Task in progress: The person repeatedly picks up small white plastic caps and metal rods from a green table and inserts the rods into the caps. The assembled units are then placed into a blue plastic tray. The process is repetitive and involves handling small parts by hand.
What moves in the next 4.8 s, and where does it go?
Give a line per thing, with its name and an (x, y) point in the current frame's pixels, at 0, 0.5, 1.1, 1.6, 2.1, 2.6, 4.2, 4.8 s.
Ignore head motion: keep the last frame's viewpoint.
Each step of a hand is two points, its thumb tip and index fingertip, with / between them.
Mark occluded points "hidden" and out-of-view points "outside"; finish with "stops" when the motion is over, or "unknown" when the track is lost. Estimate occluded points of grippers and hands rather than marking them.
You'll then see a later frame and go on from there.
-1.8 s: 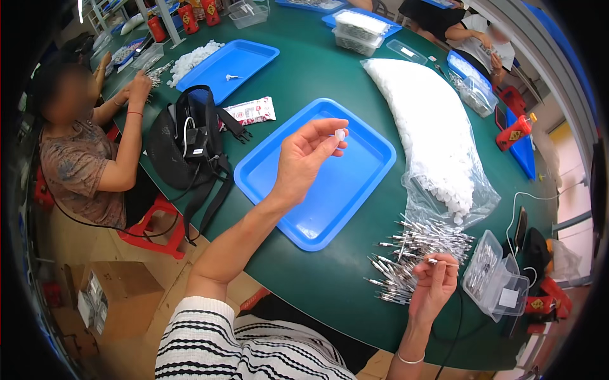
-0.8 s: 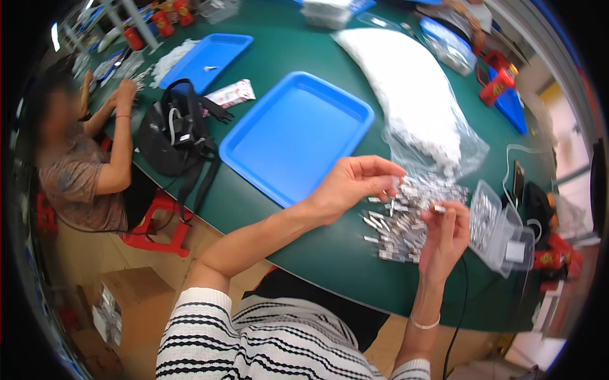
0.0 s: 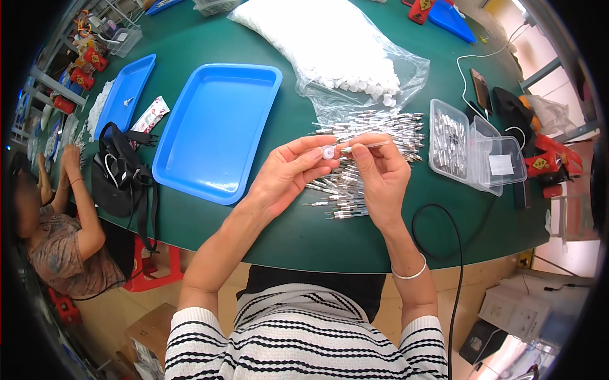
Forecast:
white plastic cap: (328, 152) (327, 155) (326, 158) (327, 159) (325, 160) stops
thin metal rod: (364, 146) (360, 149) (351, 154) (350, 156) (349, 157) (348, 158) stops
left hand: (320, 150)/(331, 139) (319, 151)/(332, 142) (317, 153)/(331, 146) (318, 154)/(333, 148) (316, 153)/(332, 148) (317, 155)/(331, 149) stops
right hand: (358, 149)/(354, 144) (350, 153)/(347, 149) (342, 159)/(344, 151) (340, 160)/(344, 153) (341, 161)/(343, 153) (340, 162)/(342, 154) (340, 164)/(342, 158) (342, 163)/(346, 158)

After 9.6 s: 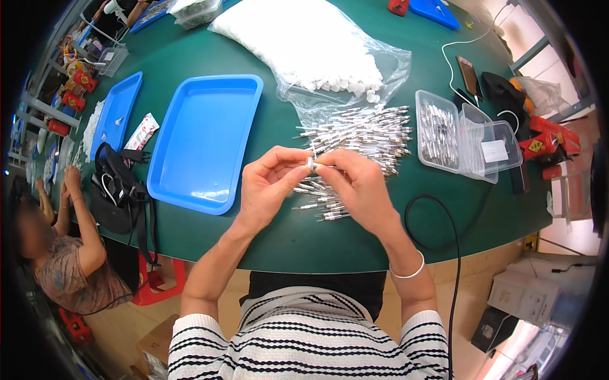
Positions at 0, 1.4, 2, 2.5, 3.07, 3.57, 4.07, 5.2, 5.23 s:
white plastic cap: (310, 163) (317, 162) (315, 166) (311, 168) (312, 171) (314, 167) (314, 167) (194, 115) (196, 117)
thin metal rod: (323, 166) (316, 154) (315, 155) (315, 156) (315, 158) (314, 155) (315, 155) hidden hidden
left hand: (306, 170)/(307, 153) (308, 172)/(299, 165) (304, 169)/(303, 166) (303, 165)/(297, 164) (298, 164)/(303, 169) (294, 159)/(301, 169) (298, 162)/(303, 168) (195, 116)/(191, 121) (192, 118)/(188, 122)
right hand: (322, 171)/(325, 166) (322, 170)/(325, 161) (316, 174)/(321, 165) (317, 173)/(322, 167) (313, 180)/(318, 172) (317, 175)/(322, 167) (316, 175)/(322, 168) (383, 139)/(381, 124) (383, 142)/(380, 129)

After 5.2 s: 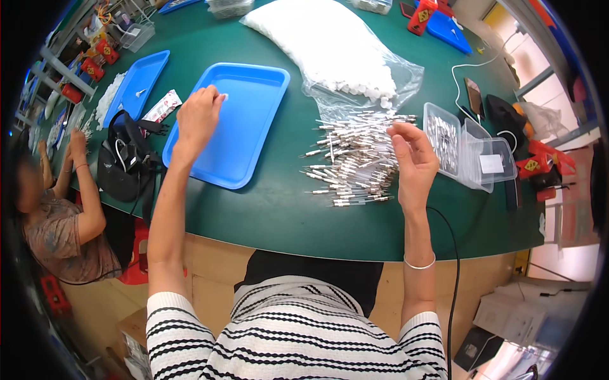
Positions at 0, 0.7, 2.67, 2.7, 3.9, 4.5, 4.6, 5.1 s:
white plastic cap: hidden hidden (338, 166) (339, 165) (332, 154) stops
thin metal rod: hidden hidden (449, 133) (457, 135) (363, 144) (359, 145) stops
left hand: (222, 97)/(217, 100) (308, 142)/(316, 138) (335, 160)/(336, 158) (334, 162)/(335, 160) (325, 146)/(329, 149) (324, 146)/(327, 155) stops
right hand: (395, 138)/(394, 127) (373, 152)/(369, 144) (435, 130)/(432, 128) (450, 133)/(447, 130) (354, 145)/(352, 144) (349, 147)/(350, 147) (347, 148)/(349, 148) (344, 150)/(349, 147)

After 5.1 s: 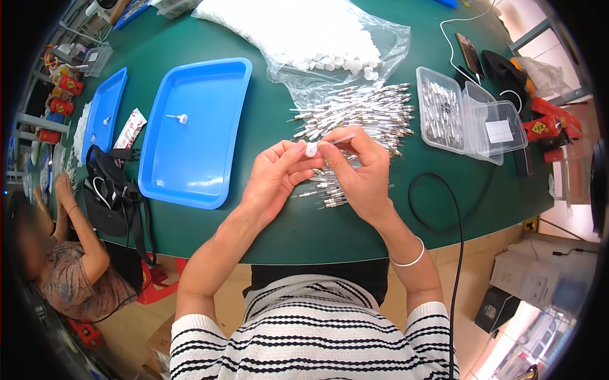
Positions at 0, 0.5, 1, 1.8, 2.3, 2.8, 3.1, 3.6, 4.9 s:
left hand: (300, 142)/(304, 151) (300, 142)/(304, 152) (300, 144)/(304, 153) (303, 144)/(305, 153) (301, 144)/(304, 153) (300, 143)/(304, 153) (299, 143)/(301, 146) (302, 146)/(304, 137) (303, 152)/(305, 141)
right hand: (324, 146)/(329, 142) (321, 148)/(329, 145) (320, 149)/(327, 144) (322, 150)/(328, 144) (321, 149)/(326, 146) (320, 152)/(323, 147) (319, 149)/(322, 145) (321, 148)/(320, 144) (324, 154)/(330, 154)

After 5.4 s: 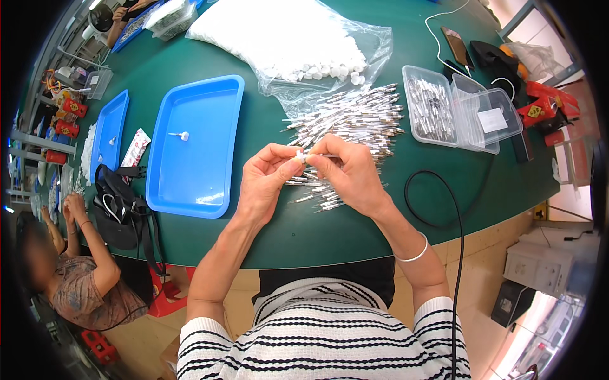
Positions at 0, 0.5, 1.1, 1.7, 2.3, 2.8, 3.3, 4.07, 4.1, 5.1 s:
thin metal rod: (322, 156) (313, 158) (308, 152) (302, 146) (305, 151) (308, 156) (306, 159) (302, 160) (302, 160) hidden
left hand: (297, 161)/(298, 153) (299, 165)/(295, 148) (303, 175)/(303, 158) (291, 161)/(295, 150) (294, 160)/(292, 158) (293, 161)/(291, 162) (290, 161)/(291, 165) (287, 165)/(288, 170) (287, 164)/(288, 169) (286, 157)/(288, 156)
right hand: (311, 159)/(316, 162) (314, 163)/(310, 162) (311, 168)/(304, 169) (314, 158)/(310, 148) (311, 161)/(310, 151) (312, 159)/(311, 149) (313, 161)/(310, 154) stops

